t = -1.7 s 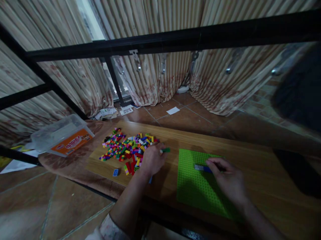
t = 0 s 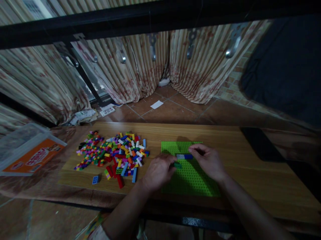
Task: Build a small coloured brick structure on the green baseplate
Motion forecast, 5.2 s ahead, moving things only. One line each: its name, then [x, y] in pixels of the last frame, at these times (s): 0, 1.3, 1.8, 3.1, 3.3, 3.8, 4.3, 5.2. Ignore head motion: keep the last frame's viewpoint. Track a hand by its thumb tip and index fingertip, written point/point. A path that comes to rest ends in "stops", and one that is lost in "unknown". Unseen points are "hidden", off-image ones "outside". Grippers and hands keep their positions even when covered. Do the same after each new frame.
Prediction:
dark green brick: [177, 165] [150, 164] stops
long red brick: [120, 181] hidden hidden hidden [113, 185] [117, 185] [187, 161] [185, 159]
left hand: [175, 169]/[179, 164] [134, 147]/[138, 141] [148, 145]/[144, 144] [138, 159]/[138, 159] [115, 178]/[113, 179] [115, 192]/[116, 192] [181, 162]/[184, 163] [174, 158]/[178, 158]
right hand: [190, 149]/[189, 150] [190, 150]/[191, 150] [190, 149]/[191, 150] [188, 152]/[189, 152] [190, 153]/[189, 151] [193, 152]/[190, 152] [196, 159]/[190, 154] [190, 161]/[187, 163]

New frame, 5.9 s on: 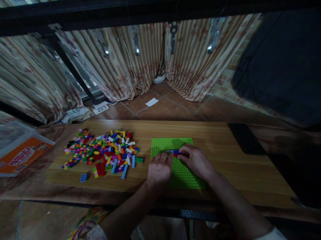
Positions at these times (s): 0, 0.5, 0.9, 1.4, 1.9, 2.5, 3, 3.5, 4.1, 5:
dark green brick: [139, 160] [139, 160] [139, 160] [139, 160] [139, 160] [139, 160] [139, 160] [139, 160] [139, 160] [180, 164]
left hand: [169, 162]/[172, 155] [169, 162]/[172, 154] [165, 163]/[166, 154] [164, 166]/[167, 155] [164, 164]/[166, 155] [164, 164]/[167, 155] [159, 159]/[162, 148] [165, 159]/[166, 147] [122, 135]/[122, 129] [158, 158]/[163, 155]
right hand: [179, 156]/[179, 156] [182, 156]/[180, 155] [178, 156]/[177, 158] [175, 156]/[175, 158] [177, 152]/[177, 152] [175, 153]/[176, 152] [187, 144]/[184, 146] [182, 149]/[179, 149] [151, 165]/[146, 163] [180, 169]/[183, 162]

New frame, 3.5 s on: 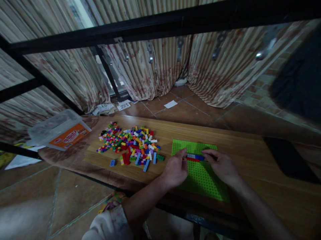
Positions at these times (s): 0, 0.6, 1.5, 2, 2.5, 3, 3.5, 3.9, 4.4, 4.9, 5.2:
dark green brick: [160, 158] [160, 158] [203, 168] [156, 160] [158, 163] stops
left hand: [186, 161]/[188, 149] [150, 131]/[149, 126] [180, 158]/[185, 156] [179, 156]/[186, 153] [178, 160]/[185, 154] [170, 155]/[178, 148] [171, 155]/[179, 150] [173, 157]/[180, 150] [175, 158]/[181, 151] [172, 156]/[179, 151] [178, 160]/[185, 155]
right hand: [204, 154]/[200, 154] [172, 163]/[167, 160] [202, 173]/[205, 167] [172, 158]/[168, 149] [152, 148]/[151, 145] [140, 144]/[137, 143] [139, 138]/[137, 136] [138, 143]/[136, 145] [145, 143]/[137, 143] [151, 129]/[149, 130] [151, 133]/[151, 133]

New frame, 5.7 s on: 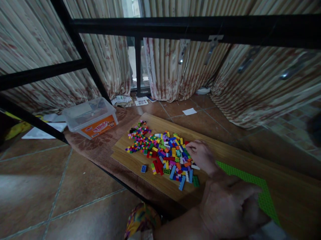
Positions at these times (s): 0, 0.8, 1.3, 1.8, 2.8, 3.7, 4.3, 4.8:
yellow brick: hidden hidden hidden hidden [260, 231] [263, 210] [247, 198] [246, 195]
left hand: [256, 198]/[262, 194] [246, 192]/[258, 186] [232, 172]/[242, 169] [209, 153]/[210, 146] [286, 238]/[270, 237] [243, 193]/[249, 196] [184, 152]/[186, 149] [187, 152]/[189, 147]
right hand: [187, 147]/[184, 149] [176, 145]/[175, 143] [179, 149]/[178, 151] [191, 147]/[186, 142] [266, 239]/[260, 233] [276, 213]/[266, 198] [258, 200]/[250, 193] [255, 203]/[251, 193]

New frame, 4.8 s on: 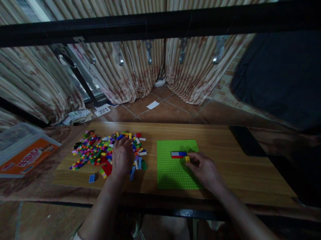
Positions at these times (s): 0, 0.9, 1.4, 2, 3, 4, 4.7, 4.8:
dark green brick: [144, 165] [144, 165] [144, 165] [144, 165] [144, 165] [144, 165] [163, 169] [181, 165]
yellow brick: [188, 159] [185, 158] [185, 158] [186, 160] [185, 153] stops
left hand: [130, 146]/[134, 140] [181, 171]/[186, 160] [182, 168]/[186, 160] [175, 168]/[186, 156] [170, 161]/[174, 149] [121, 137]/[122, 133] [145, 144]/[148, 140] [156, 151]/[159, 147]
right hand: [188, 162]/[186, 156] [187, 163]/[184, 156] [189, 163]/[185, 158] [193, 161]/[191, 154] [190, 169]/[192, 150] [142, 173]/[146, 163] [165, 172]/[164, 169] [182, 170]/[181, 167]

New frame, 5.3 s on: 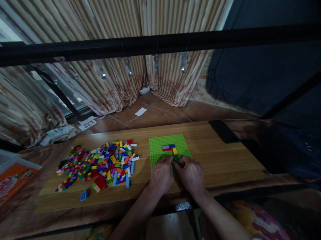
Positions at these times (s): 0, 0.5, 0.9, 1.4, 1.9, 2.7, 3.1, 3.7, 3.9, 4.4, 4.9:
right hand: [175, 162]/[180, 165] [175, 162]/[179, 161] [179, 158]/[176, 155] [180, 157]/[177, 153] [186, 156]/[182, 153] [184, 157]/[180, 156] [179, 154]/[180, 154] [177, 153]/[180, 156] [177, 153]/[179, 156] [176, 153]/[179, 156] [185, 147]/[184, 155]

